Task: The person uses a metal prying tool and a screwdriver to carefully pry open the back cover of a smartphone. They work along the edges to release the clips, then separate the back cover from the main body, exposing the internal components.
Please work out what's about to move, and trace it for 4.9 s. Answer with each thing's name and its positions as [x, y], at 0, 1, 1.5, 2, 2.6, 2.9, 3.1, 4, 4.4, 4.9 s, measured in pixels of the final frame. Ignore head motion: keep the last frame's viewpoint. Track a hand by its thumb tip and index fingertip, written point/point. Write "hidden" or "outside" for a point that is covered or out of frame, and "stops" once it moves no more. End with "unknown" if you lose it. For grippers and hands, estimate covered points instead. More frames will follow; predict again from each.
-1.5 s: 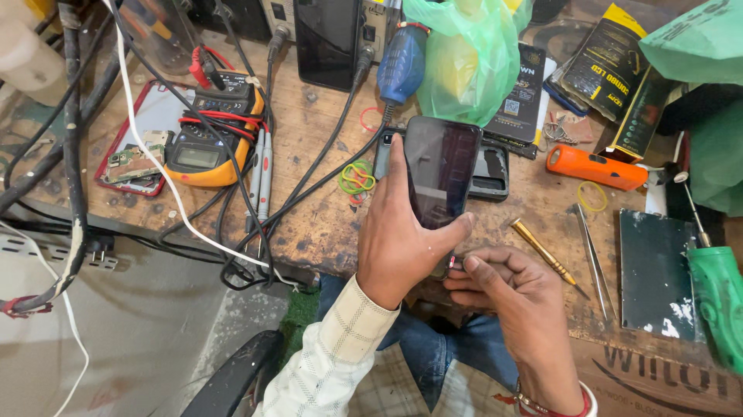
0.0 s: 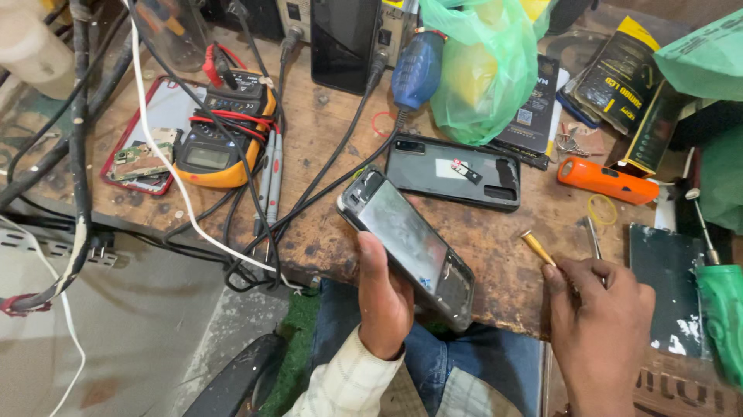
black smartphone with exposed back: [409, 249] [449, 247] [443, 246] stops
gold precision screwdriver: [548, 257] [545, 203] [531, 202] [524, 199] [529, 211] [534, 210] [533, 208] [552, 218] [559, 210] [559, 219]
left hand: [356, 230]/[391, 188] [417, 291]/[426, 234] [416, 289]/[426, 235] [415, 287]/[425, 232] [395, 283]/[419, 238] stops
right hand: [552, 273]/[566, 260] [531, 218]/[591, 196] [509, 220]/[565, 194] [509, 219]/[566, 195] [514, 230]/[571, 204] [511, 225]/[570, 197] [501, 230]/[569, 198] [528, 232]/[600, 211] [542, 228]/[597, 208] [547, 232]/[600, 214]

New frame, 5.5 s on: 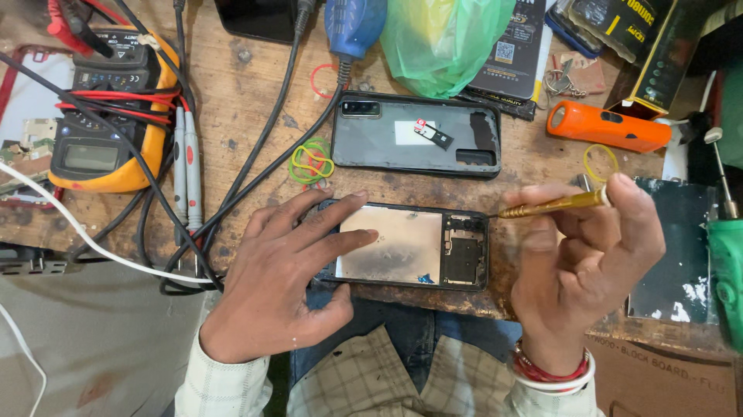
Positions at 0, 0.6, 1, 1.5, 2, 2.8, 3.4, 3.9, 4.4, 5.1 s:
gold precision screwdriver: [551, 206] [518, 236] [509, 236] [505, 239] [499, 238] [502, 243] [503, 241] [505, 240] [508, 248] [538, 277]
left hand: [339, 293]/[366, 236] [339, 295]/[363, 236] [336, 294]/[363, 236] [337, 294]/[363, 236] [337, 293]/[363, 237] [337, 293]/[363, 237] [425, 408]/[431, 376] [406, 307]/[416, 305] [414, 312]/[421, 308] [427, 315]/[416, 308]
right hand: [528, 209]/[610, 191] [496, 248]/[575, 223] [486, 249]/[563, 211] [480, 256]/[549, 224] [484, 256]/[547, 221] [483, 252]/[551, 221] [474, 263]/[558, 218] [483, 254]/[563, 225] [476, 274]/[557, 227] [496, 283]/[608, 250]

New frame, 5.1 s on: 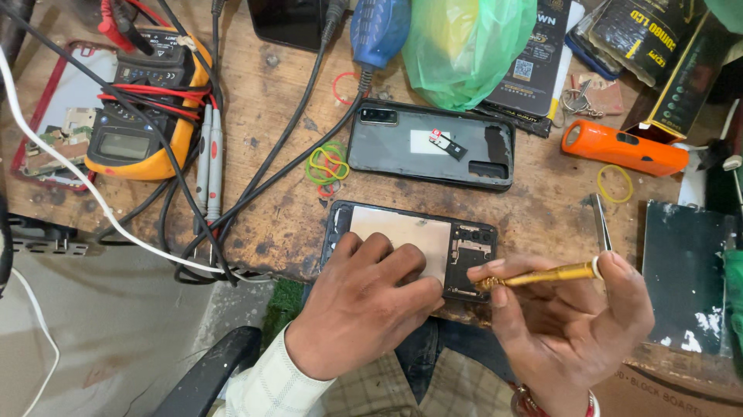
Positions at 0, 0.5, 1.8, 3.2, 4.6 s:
gold precision screwdriver: [539, 276] [543, 274] [513, 283] [500, 277] [502, 279]
left hand: [431, 310]/[421, 301] [437, 283]/[431, 276] [413, 271]/[427, 241] [414, 286]/[431, 262] [429, 311]/[433, 277]
right hand: [499, 282]/[604, 250] [496, 282]/[610, 252] [477, 289]/[564, 263] [475, 288]/[559, 248] [467, 289]/[554, 261]

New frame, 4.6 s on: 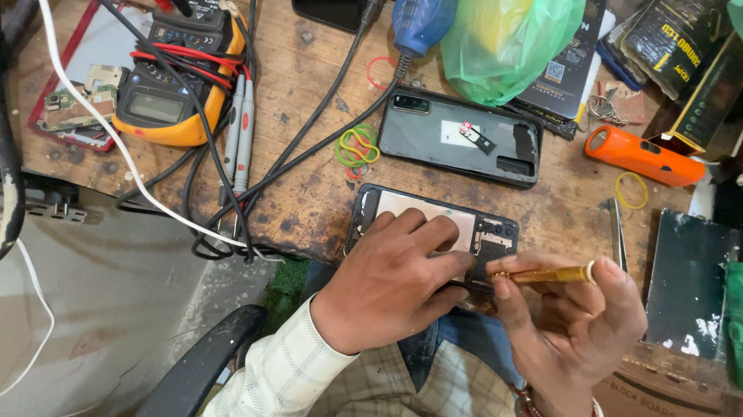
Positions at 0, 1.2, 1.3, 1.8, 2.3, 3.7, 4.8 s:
gold precision screwdriver: [541, 276] [580, 217] [570, 215] [577, 217] [606, 227] [590, 252] [584, 257]
left hand: [459, 301]/[468, 267] [452, 132]/[451, 136] [453, 130]/[454, 131] [475, 200]/[487, 176] [460, 149]/[462, 144] [485, 176]/[500, 156] [526, 262]/[526, 247]
right hand: [500, 283]/[602, 261] [537, 224]/[642, 217] [532, 222]/[635, 213] [535, 224]/[641, 222] [564, 236]/[676, 232] [546, 255]/[653, 259] [553, 270]/[646, 261]

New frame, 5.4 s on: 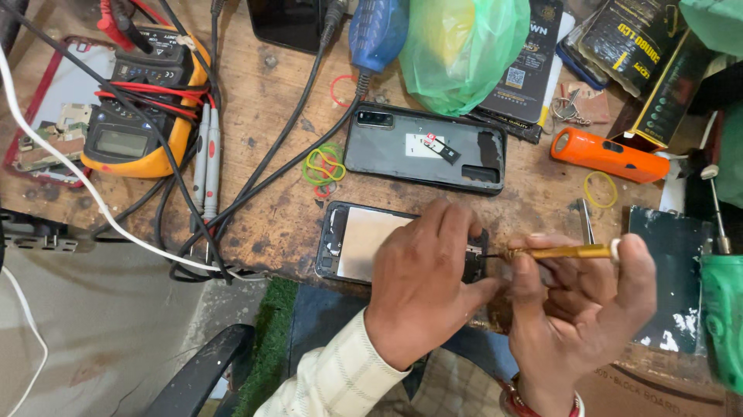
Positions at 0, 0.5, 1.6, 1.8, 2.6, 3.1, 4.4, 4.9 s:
black smartphone with exposed back: [399, 248] [402, 249] [403, 246] [404, 248] [411, 255] [407, 247] [407, 253] [444, 262]
gold precision screwdriver: [557, 253] [560, 256] [587, 293] [587, 297] [544, 294] [549, 286] [571, 289] [621, 284]
left hand: [496, 283]/[471, 235] [489, 290]/[478, 249] [467, 278]/[464, 282] [474, 287]/[470, 283] [422, 145]/[432, 134] [480, 299]/[494, 283] [498, 321]/[480, 271] [465, 234]/[461, 226]
right hand: [522, 264]/[631, 255] [526, 263]/[627, 259] [553, 291]/[667, 301] [550, 288]/[664, 304] [519, 300]/[608, 291] [535, 326]/[602, 292] [535, 296]/[646, 292] [588, 287]/[682, 309]

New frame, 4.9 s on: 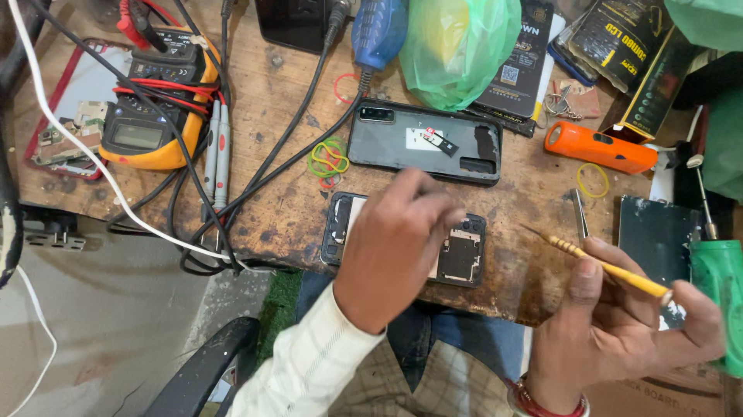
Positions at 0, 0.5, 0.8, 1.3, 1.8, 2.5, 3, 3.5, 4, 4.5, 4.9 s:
black smartphone with exposed back: [439, 246] [439, 246] [413, 241] [415, 235] [440, 315] [444, 300] [426, 257] [440, 254] [460, 231] [457, 240] [472, 246]
gold precision screwdriver: [604, 265] [542, 214] [543, 216] [521, 223] stops
left hand: [458, 218]/[454, 212] [414, 206]/[409, 157] [391, 284]/[406, 202] [406, 285]/[394, 188] [432, 346]/[426, 277] [444, 329]/[439, 261] [389, 240]/[405, 184] [448, 293]/[409, 187] [485, 284]/[428, 154] [480, 296]/[425, 163] [507, 311]/[430, 166]
right hand: [573, 270]/[659, 285] [538, 245]/[555, 248] [545, 260]/[568, 262] [548, 277]/[585, 270] [491, 373]/[529, 336] [537, 337]/[547, 311] [458, 341]/[456, 306] [470, 351]/[467, 307] [488, 324]/[515, 280] [509, 325]/[520, 273] [511, 278]/[512, 224]

